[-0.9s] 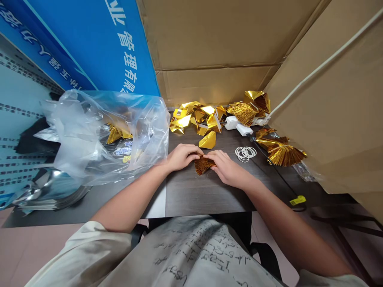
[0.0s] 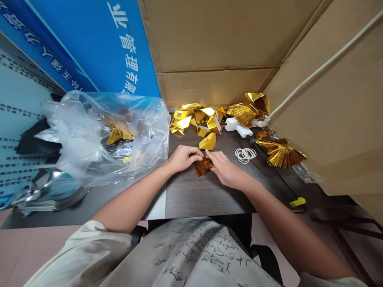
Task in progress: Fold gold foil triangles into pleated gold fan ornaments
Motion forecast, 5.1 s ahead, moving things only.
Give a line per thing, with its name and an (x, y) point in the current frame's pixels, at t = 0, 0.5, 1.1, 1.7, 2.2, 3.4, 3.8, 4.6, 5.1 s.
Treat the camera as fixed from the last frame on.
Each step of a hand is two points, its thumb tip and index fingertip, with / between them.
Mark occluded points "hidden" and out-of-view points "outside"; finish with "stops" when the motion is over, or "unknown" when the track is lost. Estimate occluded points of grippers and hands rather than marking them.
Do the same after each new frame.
folded gold foil triangle: (208, 142) (209, 142) (204, 144) (202, 145) (203, 145) (200, 149) stops
left hand: (202, 158)/(203, 158) (199, 151)/(206, 140) (196, 144)/(196, 143) (194, 148)/(194, 148) (193, 148)/(193, 150) (191, 154)/(193, 152) (189, 154)/(193, 152) (187, 150)/(191, 151) (191, 147)/(191, 148)
right hand: (210, 167)/(203, 151) (212, 166)/(205, 161) (217, 165)/(209, 158) (216, 164)/(210, 156) (215, 164)/(209, 156) (215, 165)/(206, 155) (215, 164)/(205, 154) (216, 165)/(207, 157) (217, 165)/(208, 158)

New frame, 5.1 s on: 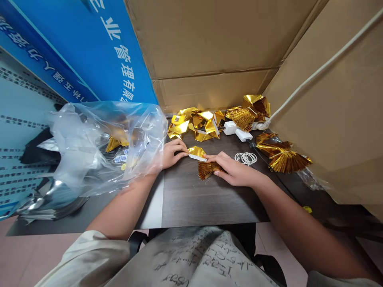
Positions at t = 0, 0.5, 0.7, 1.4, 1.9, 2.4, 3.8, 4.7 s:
folded gold foil triangle: (202, 136) (202, 136) (202, 136) (202, 136) (202, 136) (202, 136) (202, 136) (197, 149)
left hand: (188, 153)/(188, 153) (191, 154)/(188, 155) (192, 154)/(189, 155) (190, 152)/(189, 148) (190, 152)/(187, 151) (194, 152)/(194, 152) (197, 157)/(200, 159) (197, 158)/(196, 159)
right hand: (215, 172)/(206, 164) (214, 172)/(205, 163) (214, 172)/(204, 162) (213, 172)/(205, 165) (214, 173)/(205, 162) (213, 170)/(206, 163) (209, 166)/(200, 150) (219, 169)/(210, 164)

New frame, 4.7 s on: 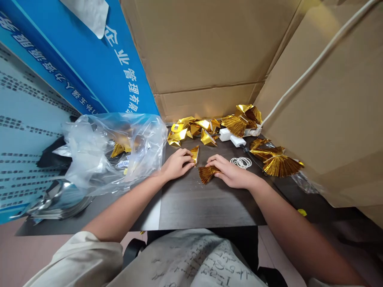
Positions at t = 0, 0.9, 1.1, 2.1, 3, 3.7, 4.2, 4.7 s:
small pleated gold foil fan: (207, 174) (203, 173) (204, 173) (201, 174) (198, 171) (197, 171) (208, 165) (210, 168)
left hand: (194, 163)/(193, 164) (190, 172)/(192, 166) (190, 163)/(191, 164) (188, 161)/(186, 163) (193, 163)/(196, 164) (195, 166)/(198, 167) (208, 149)/(205, 143) (205, 145)/(204, 139)
right hand: (214, 173)/(206, 168) (211, 174)/(202, 167) (211, 174)/(202, 167) (208, 175)/(199, 169) (205, 173)/(198, 167) (205, 171)/(196, 158) (215, 166)/(207, 161) (217, 167)/(209, 163)

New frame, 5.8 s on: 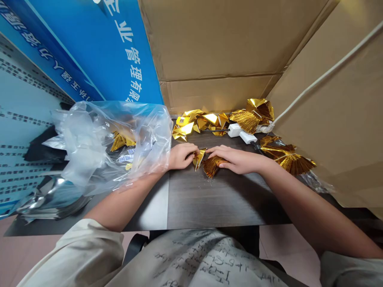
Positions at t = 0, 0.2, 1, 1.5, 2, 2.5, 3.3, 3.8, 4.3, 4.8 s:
small pleated gold foil fan: (212, 166) (210, 164) (210, 169) (211, 169) (210, 171) (209, 170) (203, 166) (203, 165) (209, 160) (211, 168)
folded gold foil triangle: (185, 129) (185, 129) (185, 129) (185, 129) (185, 129) (185, 129) (185, 129) (185, 129) (185, 131) (198, 149)
folded gold foil triangle: hidden hidden (180, 137) (180, 137) (180, 137) (180, 137) (180, 137) (180, 137) (183, 141) (210, 146)
left hand: (191, 155)/(198, 157) (197, 161)/(198, 159) (196, 158)/(194, 162) (195, 158)/(193, 160) (194, 157)/(191, 157) (191, 156)/(187, 157) (200, 158)/(201, 160) (197, 154)/(199, 156) (181, 143)/(185, 141) (195, 154)/(196, 158)
right hand: (217, 166)/(206, 161) (216, 164)/(205, 159) (217, 168)/(208, 165) (218, 168)/(207, 165) (216, 170)/(208, 165) (215, 169)/(205, 161) (210, 169)/(201, 153) (210, 166)/(199, 155) (215, 161)/(205, 151) (218, 167)/(207, 161)

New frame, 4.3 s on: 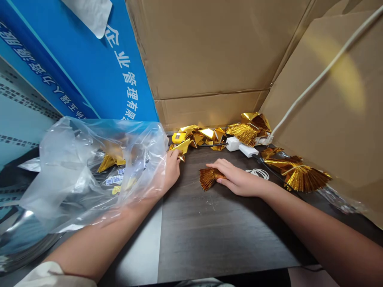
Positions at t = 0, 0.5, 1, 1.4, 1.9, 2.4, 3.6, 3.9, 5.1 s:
small pleated gold foil fan: (209, 178) (213, 187) (213, 185) (214, 183) (213, 186) (215, 192) (207, 192) (207, 190) (208, 187)
folded gold foil triangle: (181, 147) (197, 165) (199, 169) (198, 174) (198, 175) (198, 176) (198, 174) (200, 171) (198, 170)
folded gold foil triangle: (180, 157) (210, 161) (213, 157) stops
left hand: (178, 160)/(183, 158) (193, 171)/(195, 175) (192, 180)/(193, 185) (194, 179)/(197, 178) (197, 182)/(193, 182) (190, 179)/(190, 182) (191, 173)/(190, 171) (193, 170)/(193, 171) (193, 175)/(191, 175)
right hand: (216, 178)/(204, 167) (221, 186)/(207, 179) (220, 186)/(207, 177) (221, 186)/(207, 175) (221, 188)/(207, 177) (223, 194)/(207, 182) (215, 194)/(203, 184) (214, 193)/(202, 181) (216, 190)/(204, 179)

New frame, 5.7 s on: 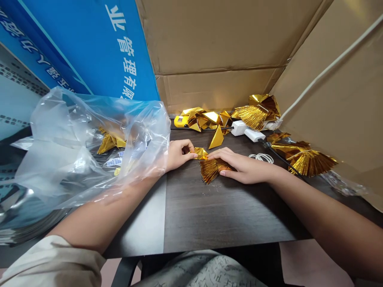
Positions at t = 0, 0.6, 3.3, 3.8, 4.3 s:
left hand: (196, 155)/(192, 154) (201, 157)/(202, 156) (173, 244)/(206, 210) unknown

